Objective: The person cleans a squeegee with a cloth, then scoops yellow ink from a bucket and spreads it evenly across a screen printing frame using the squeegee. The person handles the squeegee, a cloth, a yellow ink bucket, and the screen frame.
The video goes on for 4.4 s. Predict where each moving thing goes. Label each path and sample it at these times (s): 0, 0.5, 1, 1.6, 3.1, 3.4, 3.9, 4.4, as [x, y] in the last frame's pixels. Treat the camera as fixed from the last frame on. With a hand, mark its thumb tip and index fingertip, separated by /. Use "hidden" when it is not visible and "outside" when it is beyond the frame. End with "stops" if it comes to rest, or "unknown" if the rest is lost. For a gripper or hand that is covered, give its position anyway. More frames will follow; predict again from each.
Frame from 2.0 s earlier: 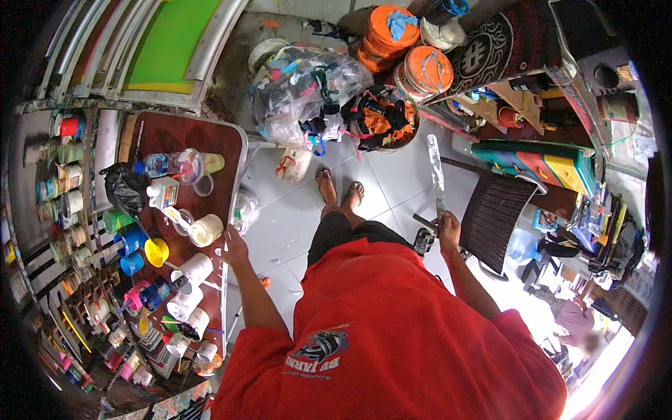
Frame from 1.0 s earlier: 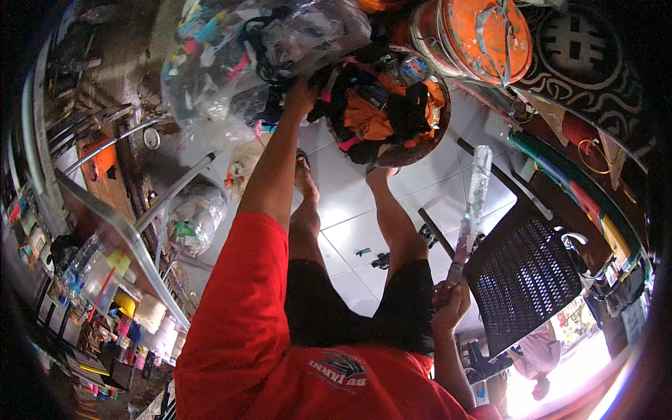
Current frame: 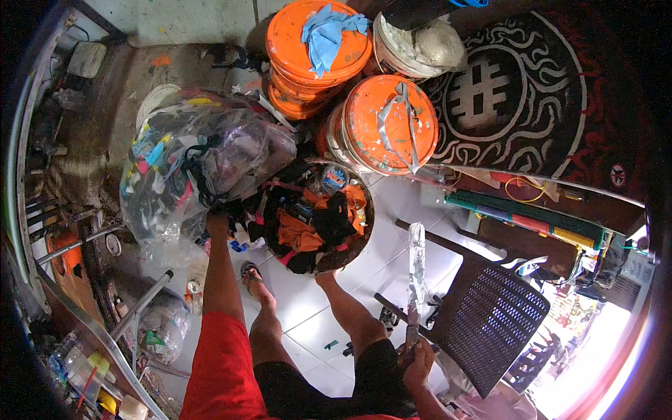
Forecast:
long metal spatula: [416, 289] [407, 289] [433, 287] [440, 165] hidden hidden hidden hidden
light blue cloth: [323, 40] [323, 40] [330, 34] [371, 128] hidden hidden hidden hidden
left hand: [226, 210]/[221, 207] [217, 238]/[209, 240] [314, 39]/[320, 17] [333, 120]/[325, 114] unknown
right hand: [422, 341]/[408, 339] [417, 345]/[403, 344] [447, 342]/[433, 338] [456, 281]/[435, 270] unknown

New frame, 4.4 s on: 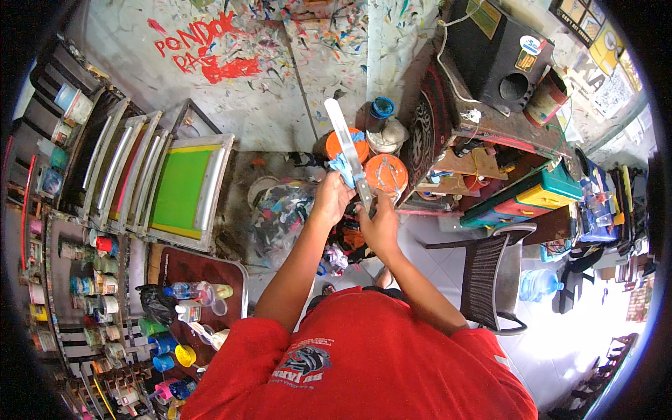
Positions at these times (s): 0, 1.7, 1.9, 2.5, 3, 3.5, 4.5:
long metal spatula: [352, 157] [380, 177] [355, 178] [354, 204] [394, 208] [348, 193] [386, 227]
light blue cloth: [342, 168] [345, 175] [346, 184] [333, 181] [312, 156] [357, 200] [288, 159]
left hand: [338, 167]/[354, 163] [341, 172]/[350, 172] [345, 180]/[354, 181] [335, 176]/[341, 177] [311, 152]/[317, 153] [356, 197]/[358, 195] [285, 150]/[290, 159]
right hand: [364, 205]/[372, 190] [388, 221]/[393, 210] [377, 215]/[384, 203] [375, 253]/[379, 230] [407, 261]/[413, 243] [373, 234]/[376, 214] [410, 276]/[414, 257]

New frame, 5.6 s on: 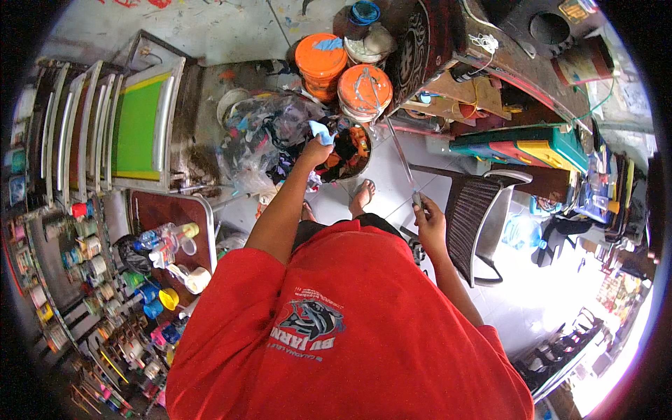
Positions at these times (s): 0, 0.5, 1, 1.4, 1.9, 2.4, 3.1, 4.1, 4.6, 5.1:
long metal spatula: [404, 165] [371, 165] [303, 188] [248, 236] [215, 251] [195, 254] [194, 262] [213, 255] [209, 255] [178, 269]
left hand: [330, 146]/[319, 135] [277, 167]/[298, 157] [236, 262]/[228, 263] [219, 272]/[207, 277] [213, 270]/[201, 279] [211, 269]/[198, 278] [215, 269]/[196, 266] [215, 271]/[197, 272] [210, 270]/[195, 276] [215, 265]/[203, 280]
right hand: [415, 207]/[419, 198] [398, 189]/[389, 194] [326, 218]/[328, 217] [287, 261]/[288, 259] [231, 253]/[229, 246] [201, 244]/[199, 235] [192, 247]/[195, 241] [215, 242]/[221, 235] [216, 241]/[224, 239] [191, 257]/[196, 252]

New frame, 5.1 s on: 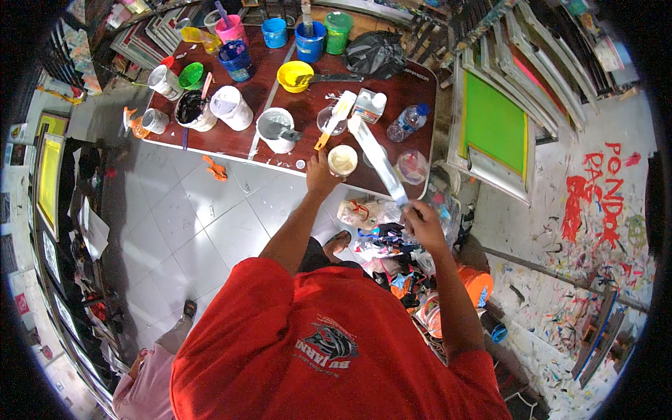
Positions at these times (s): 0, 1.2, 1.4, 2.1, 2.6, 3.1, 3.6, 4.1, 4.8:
long metal spatula: [380, 163] [320, 90] [320, 91] [321, 91] [319, 87] [319, 89] [316, 92] [313, 78] [317, 81]
left hand: [342, 178]/[324, 151] [239, 233]/[230, 229] stops
right hand: [405, 210]/[403, 213] [341, 110]/[338, 98] [343, 111]/[339, 101] [344, 110]/[341, 101] [345, 108]/[340, 97] [343, 107]/[338, 97] [342, 106]/[337, 98] [342, 100]/[337, 91] [343, 102]/[337, 90]

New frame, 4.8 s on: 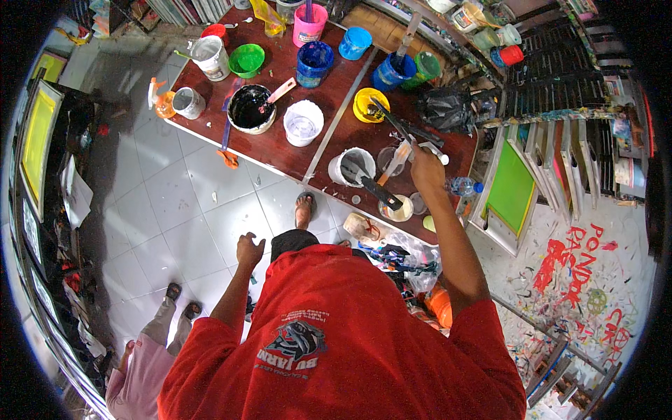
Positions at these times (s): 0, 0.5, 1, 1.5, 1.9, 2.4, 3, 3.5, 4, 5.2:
long metal spatula: [398, 126] [399, 133] [401, 133] [400, 129] [404, 122] [413, 143] [419, 168] [437, 232] [428, 233] [412, 236]
right hand: [418, 159]/[415, 143] [424, 160]/[417, 148] [427, 159]/[423, 148] [422, 157]/[419, 144] [430, 160]/[427, 146] [431, 178]/[426, 168] [429, 203]/[417, 192] [449, 270]/[447, 260] [442, 256]/[442, 254] [428, 258]/[424, 256]

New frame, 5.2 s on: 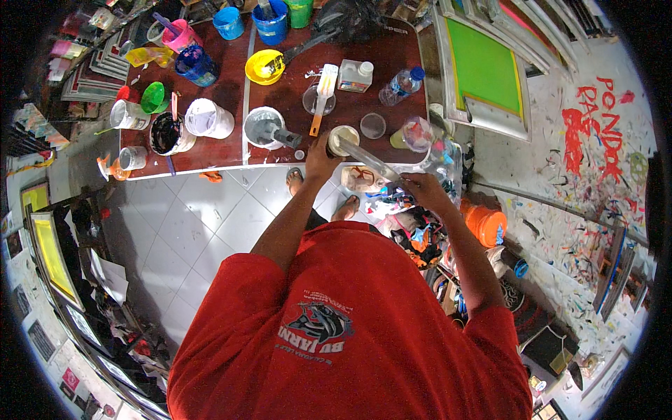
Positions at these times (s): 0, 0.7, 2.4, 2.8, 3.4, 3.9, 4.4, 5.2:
long metal spatula: [376, 164] [312, 77] [287, 59] [299, 66] [311, 76] [302, 67] [306, 71] [300, 65]
left hand: [343, 159]/[330, 130] [285, 214]/[275, 205] [264, 230]/[256, 227] [263, 229]/[255, 227] [261, 231]/[253, 230] [259, 233]/[250, 231] stops
right hand: [405, 181]/[402, 180] [353, 109]/[347, 93] [315, 61]/[311, 56] [335, 73]/[324, 65] [348, 93]/[338, 82] [341, 79]/[330, 69] [342, 79]/[328, 72] [333, 73]/[322, 64]

